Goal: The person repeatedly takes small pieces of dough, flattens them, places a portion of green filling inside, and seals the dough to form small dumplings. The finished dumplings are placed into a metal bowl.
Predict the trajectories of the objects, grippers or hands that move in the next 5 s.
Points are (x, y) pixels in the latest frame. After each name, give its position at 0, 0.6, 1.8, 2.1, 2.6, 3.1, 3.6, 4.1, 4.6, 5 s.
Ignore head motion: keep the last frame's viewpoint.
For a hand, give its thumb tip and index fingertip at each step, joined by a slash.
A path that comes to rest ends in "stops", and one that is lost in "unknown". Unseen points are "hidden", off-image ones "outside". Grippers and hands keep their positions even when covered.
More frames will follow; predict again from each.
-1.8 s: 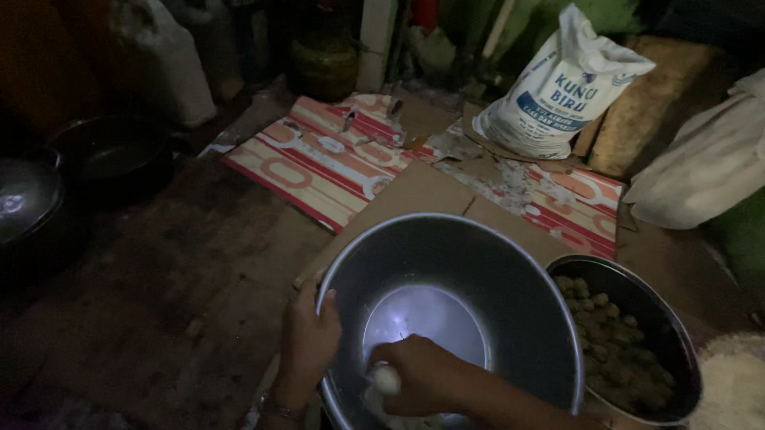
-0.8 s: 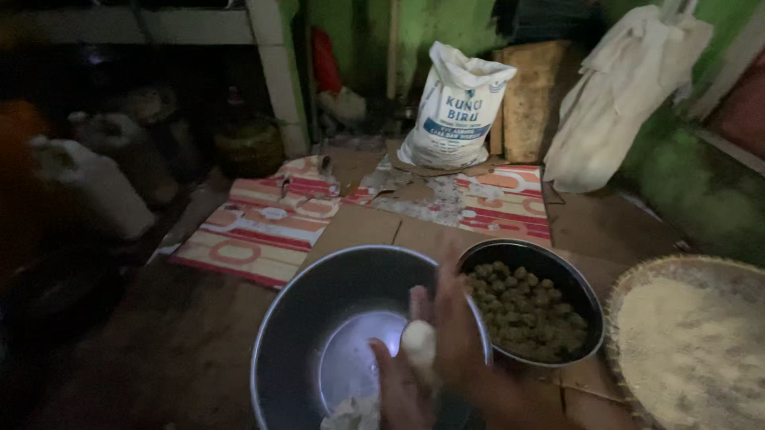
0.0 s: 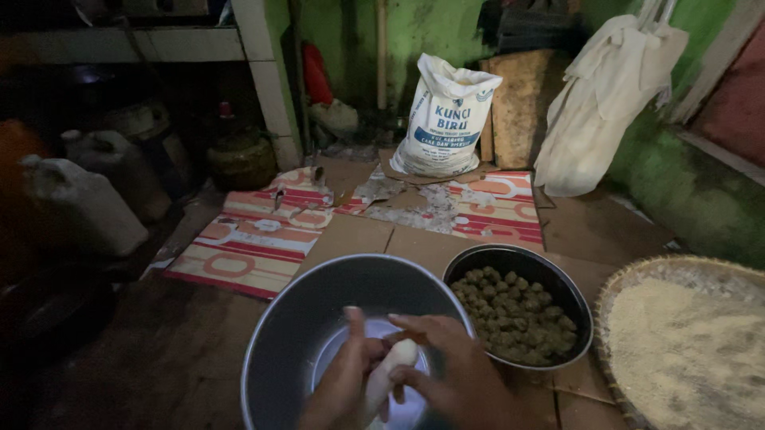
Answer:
short roll of white dough: (390, 373) hidden hidden hidden hidden (400, 390) stops
small white dough dumpling: hidden (467, 358) (435, 348) (427, 345) (408, 347) (394, 346) (397, 341) (418, 345) (413, 356) (432, 356)
green filling ball: hidden hidden hidden hidden hidden hidden (452, 314) (421, 340) hidden hidden
left hand: (378, 324)/(433, 365) (416, 365)/(412, 335) (406, 342)/(446, 340) (408, 352)/(421, 330) (404, 344)/(413, 328) (396, 336)/(396, 325) (366, 330)/(399, 318) (421, 360)/(407, 318) (425, 372)/(413, 336) (414, 362)/(424, 343)
right hand: (399, 382)/(398, 324) (462, 334)/(460, 352) (409, 362)/(398, 330) (427, 341)/(414, 309) (459, 304)/(431, 300) (531, 300)/(533, 294) (462, 322)/(462, 294) (432, 360)/(435, 335) (444, 372)/(446, 327) (445, 375)/(447, 350)

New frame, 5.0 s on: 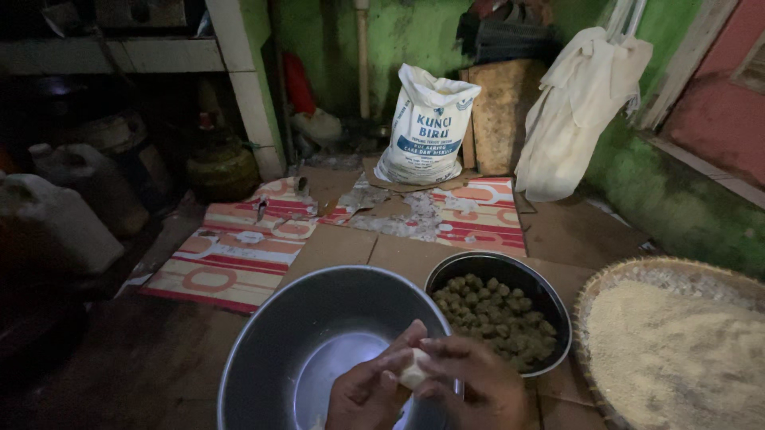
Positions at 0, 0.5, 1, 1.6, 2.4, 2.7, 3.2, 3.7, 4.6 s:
short roll of white dough: (383, 404) (383, 404) (383, 404) (363, 390) (393, 379) (385, 382) hidden hidden hidden
small white dough dumpling: (414, 369) (453, 400) (668, 342) hidden hidden hidden hidden hidden hidden
small white dough dumpling: hidden hidden hidden hidden (426, 359) (440, 361) hidden hidden (406, 365)
left hand: (396, 376)/(406, 355) (434, 394)/(439, 360) (303, 344)/(304, 330) (352, 387)/(344, 352) (393, 394)/(391, 368) (399, 402)/(390, 371) (310, 357)/(345, 313) (348, 364)/(377, 314) (381, 358)/(407, 336)
right hand: (428, 387)/(428, 362) (462, 365)/(432, 358) (428, 355)/(413, 348) (377, 405)/(384, 386) (430, 340)/(414, 350) (439, 332)/(419, 359) (382, 370)/(387, 362) (379, 369)/(405, 314) (402, 365)/(397, 324)

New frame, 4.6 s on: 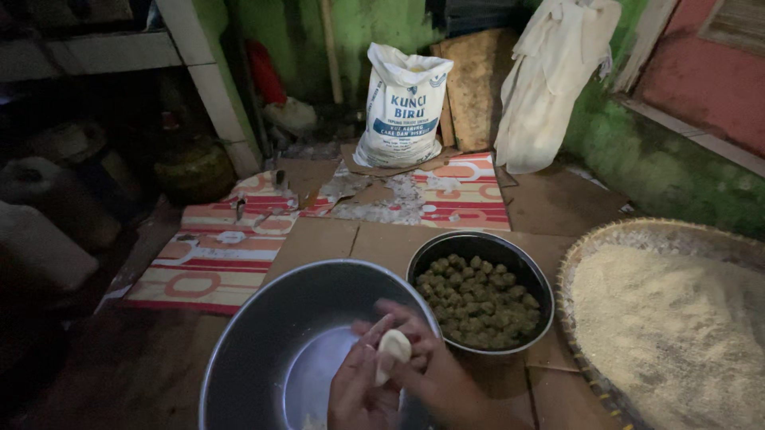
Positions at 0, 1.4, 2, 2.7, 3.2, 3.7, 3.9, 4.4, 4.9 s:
short roll of white dough: hidden hidden hidden hidden hidden (354, 403) (360, 409) (370, 356) (354, 369)
small white dough dumpling: (392, 354) (366, 339) (393, 356) (404, 354) (502, 341) (640, 324) hidden hidden hidden
green filling ball: hidden (370, 343) (381, 357) (404, 359) hidden hidden hidden hidden hidden
left hand: (365, 350)/(391, 324) (338, 351)/(357, 314) (412, 380)/(387, 339) (390, 373)/(380, 334) (417, 387)/(406, 347) (251, 356)/(277, 337) (276, 355)/(283, 349) (363, 405)/(357, 352) (368, 376)/(361, 353)
right hand: (385, 356)/(379, 314) (382, 379)/(389, 341) (421, 357)/(420, 325) (428, 365)/(420, 335) (427, 359)/(411, 374) (379, 384)/(355, 368) (367, 408)/(351, 397) (366, 365)/(362, 357) (408, 325)/(400, 336)

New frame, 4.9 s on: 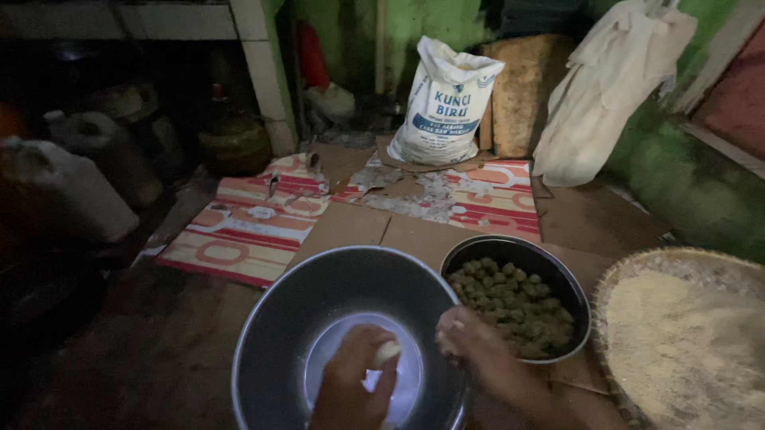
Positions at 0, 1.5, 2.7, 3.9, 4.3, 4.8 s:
small white dough dumpling: (447, 340) (415, 339) (390, 344) (408, 355) (418, 351) (431, 365)
green filling ball: hidden hidden (478, 311) (402, 350) hidden hidden
left hand: (397, 363)/(393, 339) (396, 342)/(417, 326) (402, 337)/(399, 321) (426, 378)/(411, 334) (406, 357)/(413, 336) (440, 378)/(440, 354)
right hand: (441, 319)/(432, 329) (430, 342)/(444, 289) (471, 316)/(477, 307) (433, 364)/(434, 330) (427, 381)/(436, 357) (452, 359)/(446, 345)

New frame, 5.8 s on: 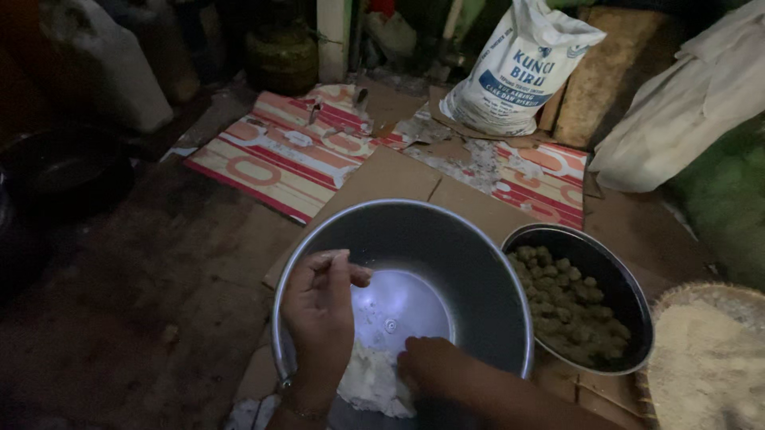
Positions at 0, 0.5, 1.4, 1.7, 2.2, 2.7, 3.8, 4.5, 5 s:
small white dough dumpling: hidden (432, 319) hidden hidden (423, 370) (465, 327) (416, 303) (456, 322) (467, 335)
green filling ball: hidden hidden hidden hidden hidden hidden (519, 267) (459, 319) (469, 336)
left hand: (343, 259)/(348, 253) (436, 364)/(435, 310) (436, 323)/(433, 275) (425, 318)/(454, 278) (403, 300)/(426, 281) (462, 338)/(464, 304) (399, 286)/(423, 285) (460, 333)/(454, 299) (461, 342)/(464, 307)
right hand: (413, 385)/(407, 369) (442, 311)/(425, 319) (534, 313)/(519, 344) (456, 334)/(490, 280) (439, 337)/(445, 287) (473, 321)/(453, 310) (519, 269)/(531, 253) (480, 344)/(497, 315) (477, 358)/(495, 323)

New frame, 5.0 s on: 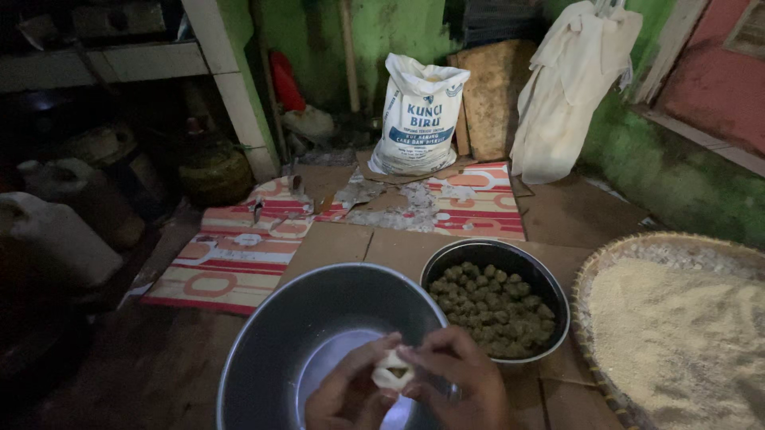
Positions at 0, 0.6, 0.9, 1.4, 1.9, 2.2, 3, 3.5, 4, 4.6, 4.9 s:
large metal bowl: (337, 364) (337, 364) (337, 364) (360, 378) (368, 388) (374, 388) (363, 386) (354, 394) (362, 400) (355, 394) (361, 396)
large lump of white dough: outside outside outside outside outside outside (319, 335) (272, 360) outside (305, 413) outside
left hand: (390, 380)/(387, 346) (410, 389)/(403, 359) (387, 404)/(339, 325) (251, 407)/(244, 383) (248, 428)/(247, 391) outside/(261, 392) (240, 428)/(240, 393) outside/(228, 397) outside/(253, 393) outside/(238, 390) outside/(251, 392)
right hand: (410, 390)/(408, 351) (420, 381)/(419, 363) (463, 355)/(431, 354) (398, 388)/(389, 374) (324, 429)/(315, 412) outside (348, 342)/(353, 326) (299, 402)/(284, 376) outside outside outside

